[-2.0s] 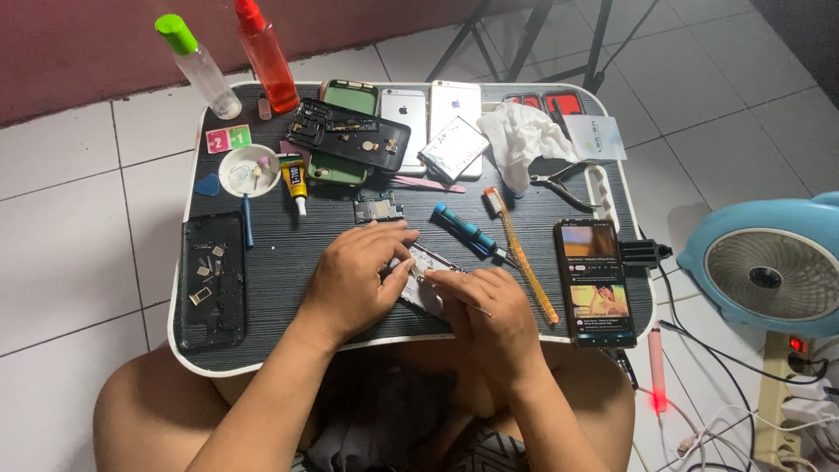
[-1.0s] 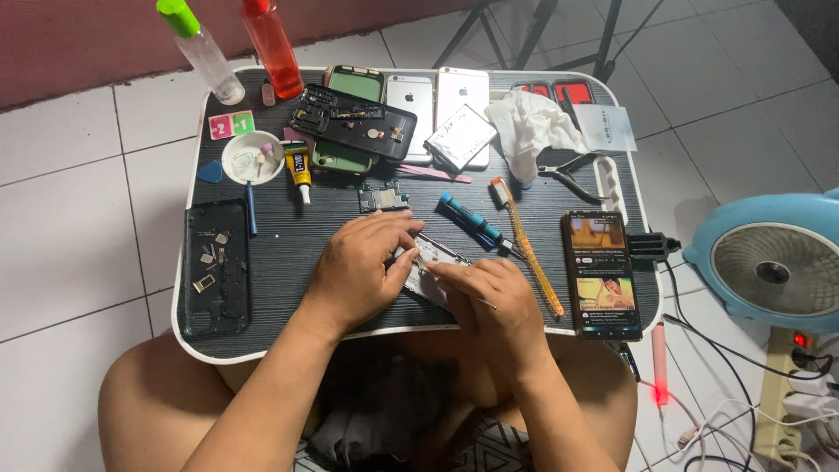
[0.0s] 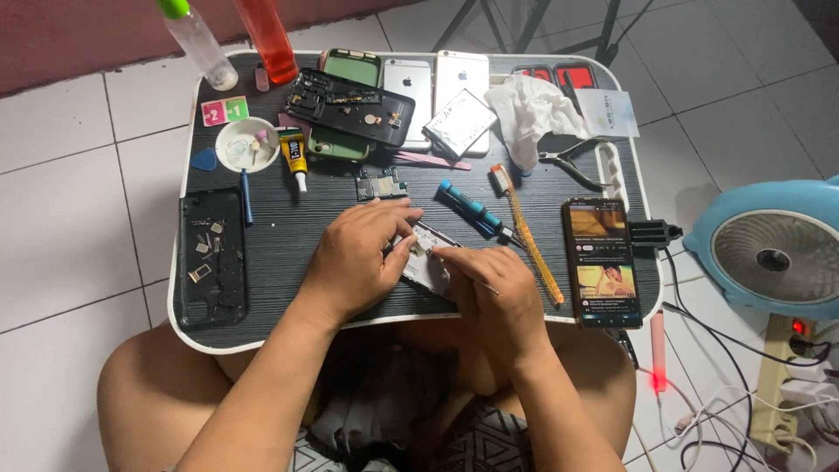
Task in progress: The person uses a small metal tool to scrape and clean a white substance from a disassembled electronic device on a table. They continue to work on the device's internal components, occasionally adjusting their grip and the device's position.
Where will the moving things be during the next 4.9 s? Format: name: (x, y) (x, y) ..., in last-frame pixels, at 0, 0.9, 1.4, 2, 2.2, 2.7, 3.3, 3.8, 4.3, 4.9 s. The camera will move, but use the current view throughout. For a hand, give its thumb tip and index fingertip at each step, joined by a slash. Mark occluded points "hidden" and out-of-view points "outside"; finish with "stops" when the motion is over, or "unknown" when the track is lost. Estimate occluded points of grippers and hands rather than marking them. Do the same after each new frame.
thin metal scraping tool: (467, 274) (467, 271) (467, 271) (485, 265) (529, 267) (430, 235) (431, 232) (435, 232) (433, 236) (493, 278)
left hand: (415, 240)/(409, 242) (416, 238)/(410, 240) (415, 235)/(408, 238) (416, 237)/(411, 239) (407, 232)/(413, 239) (401, 240)/(411, 245) (414, 262)/(412, 250) (426, 262)/(419, 249) (425, 260)/(420, 248) (421, 252)/(416, 250)
right hand: (450, 264)/(439, 251) (450, 262)/(440, 247) (450, 262)/(438, 250) (460, 261)/(448, 246) (505, 255)/(480, 240) (429, 264)/(428, 251) (434, 261)/(426, 250) (430, 256)/(428, 249) (437, 259)/(435, 248) (500, 290)/(485, 288)

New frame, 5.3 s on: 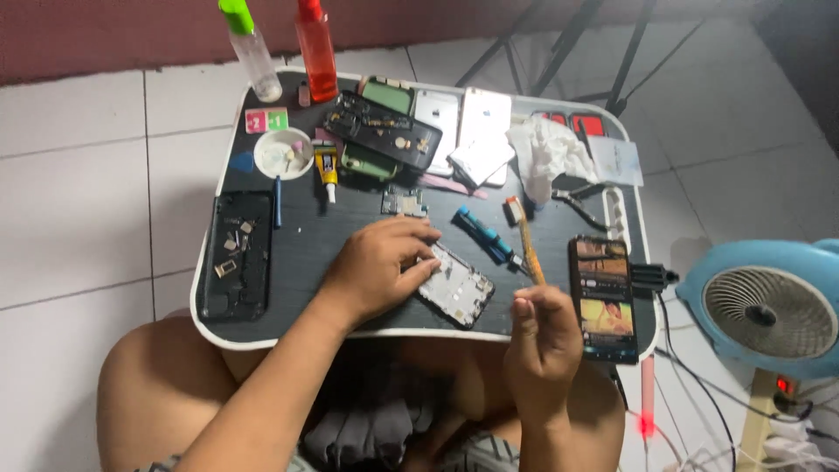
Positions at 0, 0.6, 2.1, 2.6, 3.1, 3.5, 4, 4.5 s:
thin metal scraping tool: (528, 299) (485, 304) (455, 282) (452, 285) stops
right hand: (525, 304)/(523, 303) (491, 326)/(488, 301) (455, 273)/(467, 289) (457, 296)/(461, 296) (465, 297)/(463, 291) (450, 292)/(450, 280) stops

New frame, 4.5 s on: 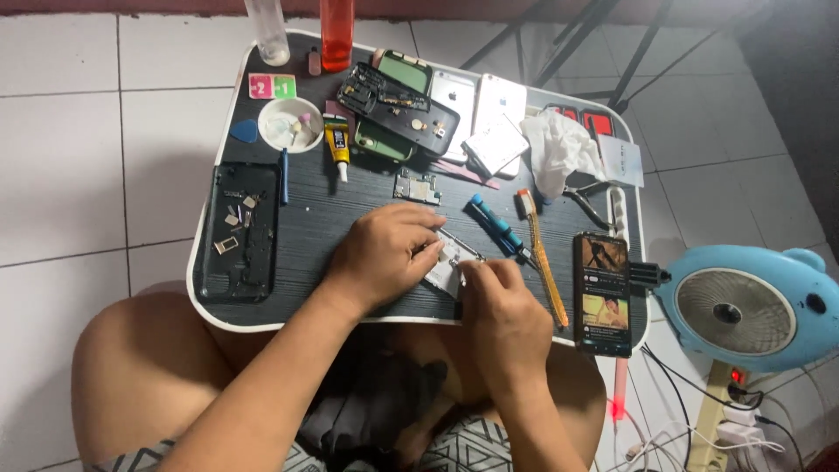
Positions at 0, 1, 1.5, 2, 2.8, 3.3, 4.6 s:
thin metal scraping tool: (461, 275) hidden hidden (594, 354) (494, 294) (490, 295) (490, 302)
right hand: (464, 280)/(464, 269) (488, 290)/(482, 272) unknown

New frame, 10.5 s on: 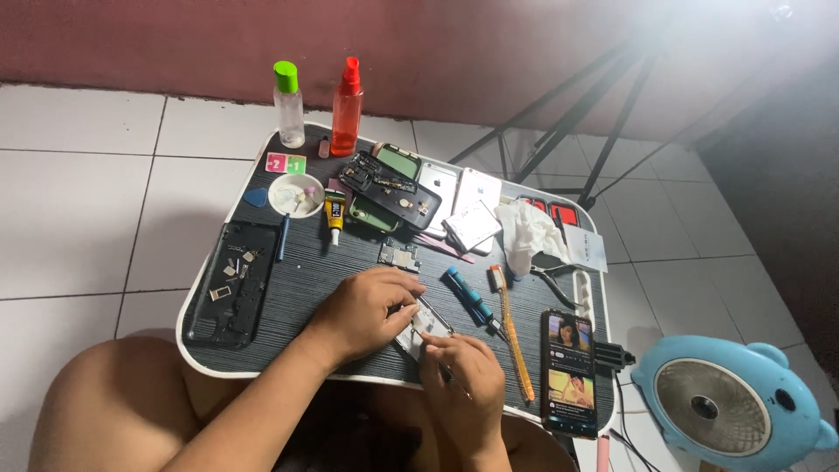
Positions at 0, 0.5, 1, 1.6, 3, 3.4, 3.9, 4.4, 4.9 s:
left hand: (415, 308)/(416, 306) (415, 307)/(416, 306) (415, 307)/(416, 308) (421, 324)/(413, 312) (414, 317)/(411, 314) stops

